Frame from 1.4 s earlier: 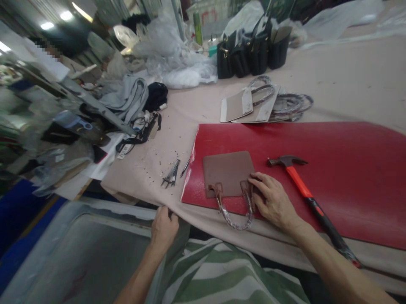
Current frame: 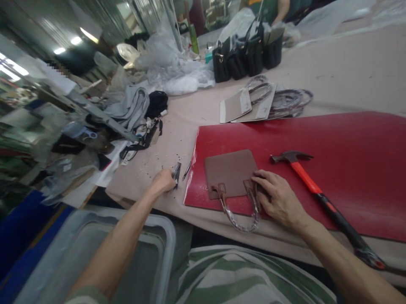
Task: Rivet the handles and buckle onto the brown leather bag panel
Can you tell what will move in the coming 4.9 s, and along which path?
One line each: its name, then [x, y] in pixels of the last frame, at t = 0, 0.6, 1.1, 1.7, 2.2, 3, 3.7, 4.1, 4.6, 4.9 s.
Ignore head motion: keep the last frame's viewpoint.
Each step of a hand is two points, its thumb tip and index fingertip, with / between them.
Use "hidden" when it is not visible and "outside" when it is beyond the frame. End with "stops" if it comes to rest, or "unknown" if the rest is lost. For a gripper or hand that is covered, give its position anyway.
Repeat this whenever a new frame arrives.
two-pronged metal punch with crossbar: [173, 173] [189, 170] [196, 175] [200, 180] [187, 182] [168, 166] [165, 169] stops
flat dark metal chisel punch: [178, 173] [178, 173] [178, 173] [178, 173] [178, 173] [178, 173] [178, 173] [176, 173] [212, 170] [218, 175]
left hand: [173, 182]/[172, 182] [199, 173]/[198, 170] [205, 181]/[206, 174] [212, 183]/[214, 180] [198, 184]/[198, 181] [172, 171]/[174, 171] [180, 178]/[175, 181] [179, 175]/[174, 178] [215, 175]/[210, 169] [221, 181]/[220, 177]

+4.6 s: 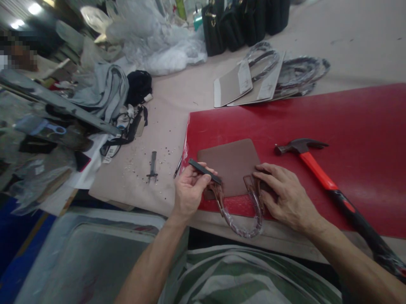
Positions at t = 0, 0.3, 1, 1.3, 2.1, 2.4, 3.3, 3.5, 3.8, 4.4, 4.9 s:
claw hammer with orange and black handle: [331, 187] [331, 187] [331, 187] [331, 187] [331, 187] [331, 187] [351, 193] outside [345, 193] [318, 212] [334, 188]
flat dark metal chisel punch: [205, 171] [213, 176] [218, 180] [222, 181] [230, 183] [227, 181] [228, 184] [229, 182] [227, 181] [226, 184] [225, 186]
left hand: [210, 174]/[204, 166] [218, 180]/[216, 175] [221, 184]/[222, 178] [224, 184]/[227, 180] [228, 185]/[232, 181] [227, 183]/[231, 180] [229, 185]/[233, 181] [229, 185]/[233, 181] [229, 184]/[233, 180] [228, 184]/[233, 180] [230, 186]/[231, 184]
right hand: [263, 187]/[253, 175] [262, 188]/[252, 175] [262, 187]/[253, 176] [262, 188]/[253, 176] [265, 187]/[255, 176] [305, 178]/[299, 165] [347, 170]/[345, 197] outside/[401, 203] [328, 214]/[344, 221] [317, 232]/[337, 240] [316, 177]/[311, 170]

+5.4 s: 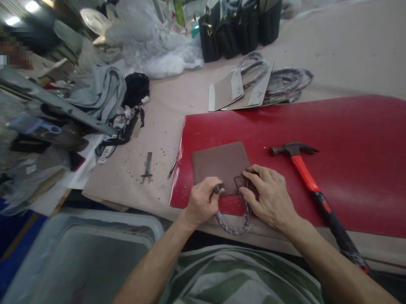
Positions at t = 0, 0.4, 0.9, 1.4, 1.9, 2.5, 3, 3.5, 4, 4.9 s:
claw hammer with orange and black handle: [314, 189] [314, 189] [314, 189] [314, 189] [314, 189] [316, 191] [360, 184] [331, 185] [316, 186] [313, 190]
flat dark metal chisel punch: [218, 188] [211, 183] [215, 183] [221, 182] [222, 179] [222, 177] [224, 177] [226, 176] [226, 178] [155, 160]
left hand: [220, 188]/[224, 185] [215, 185]/[219, 181] [220, 185]/[223, 181] [224, 183]/[227, 181] [224, 183]/[228, 181] [225, 182]/[227, 181] [225, 181]/[229, 180] [226, 182]/[230, 179] [226, 182]/[230, 177] [161, 168]/[162, 169]
right hand: [243, 186]/[243, 175] [242, 186]/[242, 174] [242, 186]/[243, 174] [243, 186]/[242, 175] [243, 187]/[243, 176] [308, 185]/[312, 185] [328, 176]/[334, 197] unknown

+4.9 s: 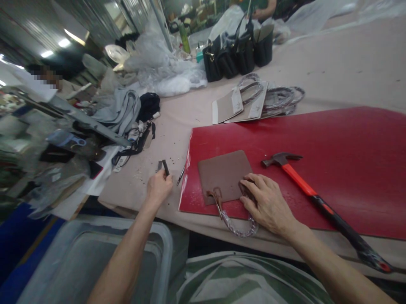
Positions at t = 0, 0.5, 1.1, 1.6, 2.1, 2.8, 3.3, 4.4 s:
claw hammer with orange and black handle: [312, 194] [312, 194] [312, 194] [312, 194] [312, 194] [312, 194] [311, 193] [277, 206]
flat dark metal chisel punch: [166, 168] hidden hidden [169, 178] stops
thin round metal hole punch: [181, 176] [182, 169] [187, 176] [213, 180] [219, 180] [223, 180] [225, 182] hidden
left hand: [170, 175]/[171, 176] [183, 171]/[182, 172] [190, 169]/[186, 167] [219, 179]/[217, 179] [221, 178]/[220, 178] [224, 180]/[226, 182] [227, 183]/[230, 186] [230, 186]/[234, 186]
right hand: [243, 195]/[240, 183] [242, 193]/[240, 181] [242, 194]/[239, 183] [242, 195]/[239, 183] [243, 195]/[239, 184] [242, 195]/[240, 184] [299, 186]/[306, 185] [281, 202]/[294, 213]

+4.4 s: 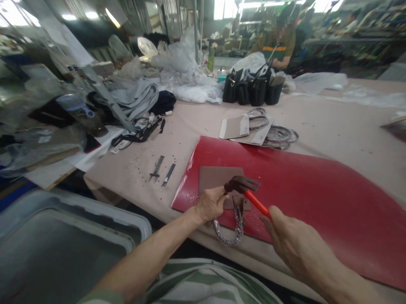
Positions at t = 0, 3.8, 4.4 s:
brown leather bag panel with handle: [222, 186] [148, 199] hidden
claw hammer with orange and black handle: [270, 218] hidden [295, 218]
left hand: [226, 195]/[230, 196] [147, 224]/[152, 230] [164, 185]/[165, 182]

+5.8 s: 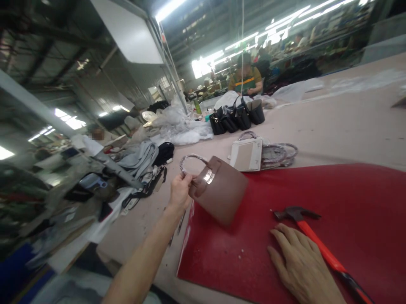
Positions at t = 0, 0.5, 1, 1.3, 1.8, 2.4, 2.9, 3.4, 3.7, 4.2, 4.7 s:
brown leather bag panel with handle and silver buckle: [219, 191] [237, 244] [249, 259] [258, 270] [242, 246] [241, 238] stops
two-pronged metal punch with crossbar: [158, 225] [158, 225] [158, 225] [158, 225] [158, 225] [158, 225] [159, 222] [171, 224] [184, 241] [194, 253] [203, 259]
left hand: [193, 171]/[193, 175] [207, 210]/[206, 215] [221, 303]/outside outside outside [209, 286]/[212, 293] [164, 224]/[159, 228] [175, 224]/[173, 223] [192, 246]/[191, 238] [204, 256]/[203, 247] [214, 262]/[213, 252]
right hand: [272, 245]/[269, 232] [272, 241]/[269, 232] [273, 241]/[271, 233] [271, 243]/[269, 235] [256, 268]/[253, 243] [254, 273]/[245, 240] [251, 276]/[247, 244] stops

